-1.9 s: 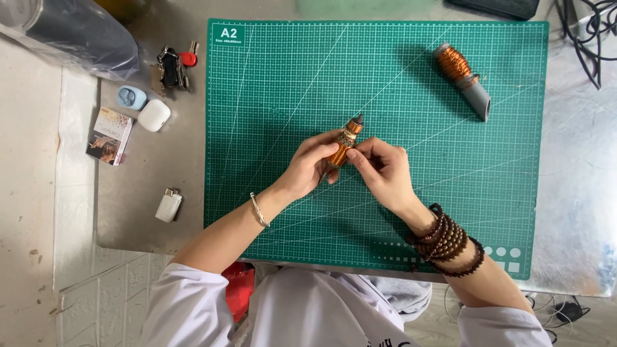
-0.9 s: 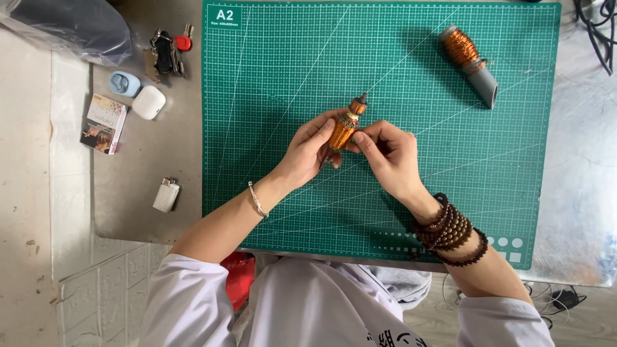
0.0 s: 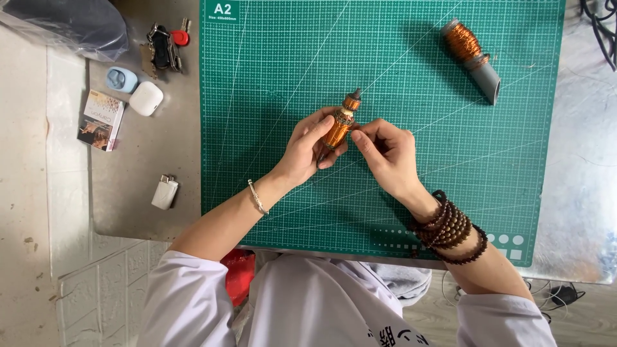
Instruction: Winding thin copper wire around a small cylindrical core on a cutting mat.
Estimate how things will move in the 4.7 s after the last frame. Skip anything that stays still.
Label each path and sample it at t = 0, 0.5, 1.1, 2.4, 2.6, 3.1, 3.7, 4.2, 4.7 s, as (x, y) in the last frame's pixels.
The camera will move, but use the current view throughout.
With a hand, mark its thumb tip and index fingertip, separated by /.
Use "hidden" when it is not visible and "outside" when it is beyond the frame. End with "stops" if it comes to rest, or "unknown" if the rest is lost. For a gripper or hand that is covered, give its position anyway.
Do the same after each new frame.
left hand: (332, 116)/(353, 111) (334, 126)/(351, 116) (330, 133)/(349, 124) (334, 136)/(353, 127) (337, 134)/(358, 119) (338, 130)/(353, 114) (335, 125)/(351, 110) (344, 132)/(354, 112) (338, 128)/(352, 112)

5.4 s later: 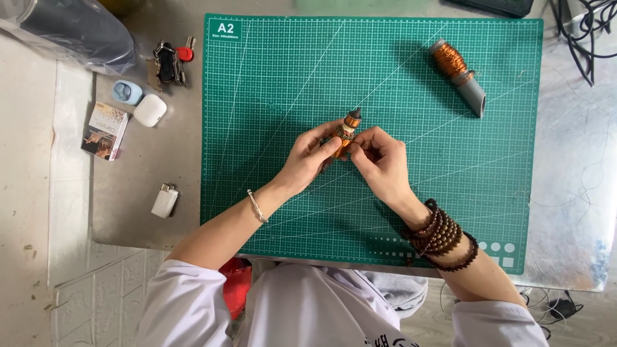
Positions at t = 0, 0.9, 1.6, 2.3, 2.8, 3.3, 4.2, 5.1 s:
copper-wound motor armature: (344, 136) (343, 135) (341, 138) (338, 140) (341, 138) (338, 140) (333, 138) (328, 134)
thin copper wire strand: (353, 146) (353, 144) (352, 146) (350, 144) (351, 145) (350, 146) (363, 146) (369, 138)
left hand: (341, 139)/(349, 121) (340, 135)/(348, 113) (333, 134)/(347, 120) (336, 145)/(348, 125) (337, 138)/(349, 119) (331, 136)/(346, 121) (325, 131)/(343, 117) (319, 127)/(337, 113)
right hand: (354, 148)/(352, 148) (355, 147)/(354, 147) (350, 146)/(349, 147) (350, 149)/(348, 149) (352, 147)/(351, 149) (351, 148)/(348, 149) (361, 150)/(354, 151) (378, 137)/(368, 140)

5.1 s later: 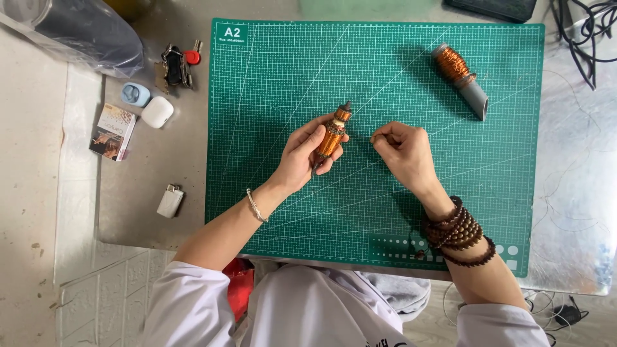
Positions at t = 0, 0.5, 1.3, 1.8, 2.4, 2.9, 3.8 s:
copper-wound motor armature: (332, 136) (324, 132) (318, 126) (292, 109) (292, 110) (271, 97) (336, 139)
thin copper wire strand: (372, 140) (376, 135) (387, 128) (384, 112) (390, 115) (385, 110) (359, 159)
left hand: (323, 129)/(341, 115) (315, 121)/(334, 112) (307, 116)/(327, 106) (279, 100)/(302, 86) (280, 99)/(304, 86) (256, 87)/(281, 73) (327, 133)/(343, 117)
right hand: (381, 139)/(371, 142) (380, 135)/(376, 135) (408, 127)/(400, 127) (430, 118)/(421, 119) (429, 123)/(426, 121) (436, 124)/(433, 121) (349, 156)/(348, 156)

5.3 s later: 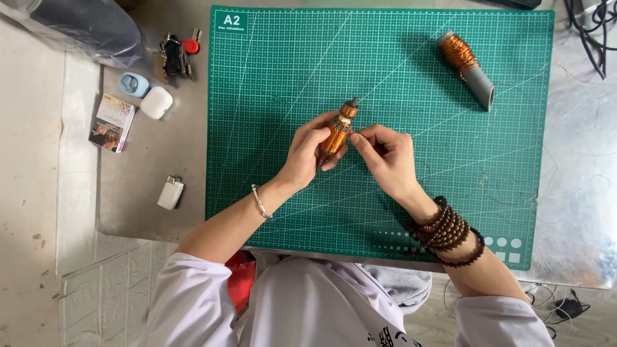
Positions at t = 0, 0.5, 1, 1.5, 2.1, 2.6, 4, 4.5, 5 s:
left hand: (329, 129)/(351, 114) (333, 129)/(351, 112) (334, 134)/(352, 115) (333, 136)/(351, 118) (335, 130)/(353, 114) (334, 129)/(354, 115) (329, 137)/(352, 126) (328, 139)/(350, 128) (340, 137)/(356, 114)

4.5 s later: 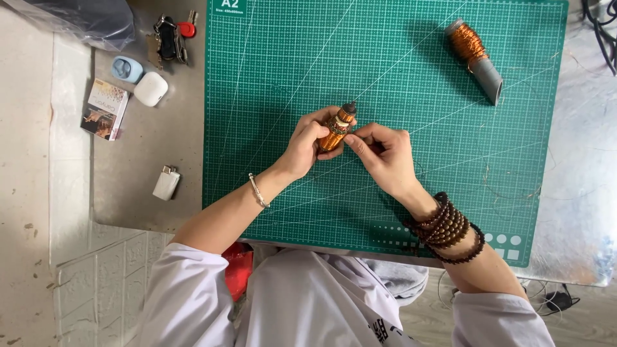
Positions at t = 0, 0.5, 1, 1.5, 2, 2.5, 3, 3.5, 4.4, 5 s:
copper-wound motor armature: (335, 130) (344, 126) (345, 121) (349, 121) (344, 123) (341, 124) (338, 124) (341, 124) stops
left hand: (329, 131)/(352, 120) (342, 130)/(358, 106) (345, 133)/(355, 107) (347, 127)/(356, 99) (336, 122)/(354, 101) (334, 128)/(352, 106) (331, 126)/(350, 106) (342, 127)/(357, 110) (351, 129)/(361, 110) (344, 123)/(356, 108)
right hand: (349, 137)/(349, 144) (353, 130)/(352, 139) (353, 128)/(353, 138) (357, 129)/(356, 137) (356, 127)/(355, 138) (355, 129)/(355, 140) (355, 129)/(355, 140) (356, 130)/(356, 139) (354, 128)/(354, 139) (358, 132)/(358, 133)

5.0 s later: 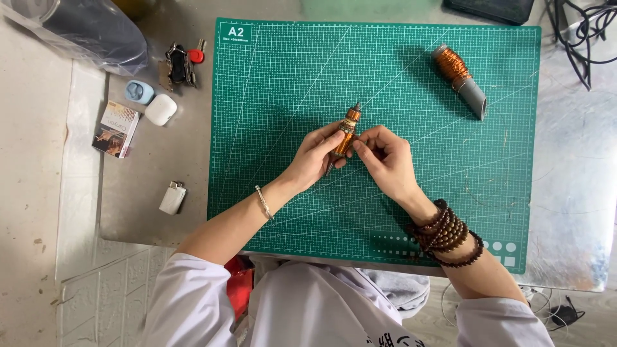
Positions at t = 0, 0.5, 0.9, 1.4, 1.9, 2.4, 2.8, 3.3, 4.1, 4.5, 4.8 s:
left hand: (344, 136)/(354, 123) (343, 136)/(355, 122) (340, 130)/(355, 121) (344, 135)/(356, 119) (339, 134)/(354, 125) (334, 124)/(354, 125) (341, 137)/(358, 125) (343, 136)/(356, 122) (349, 143)/(355, 130) (348, 136)/(359, 125) (345, 136)/(357, 126)

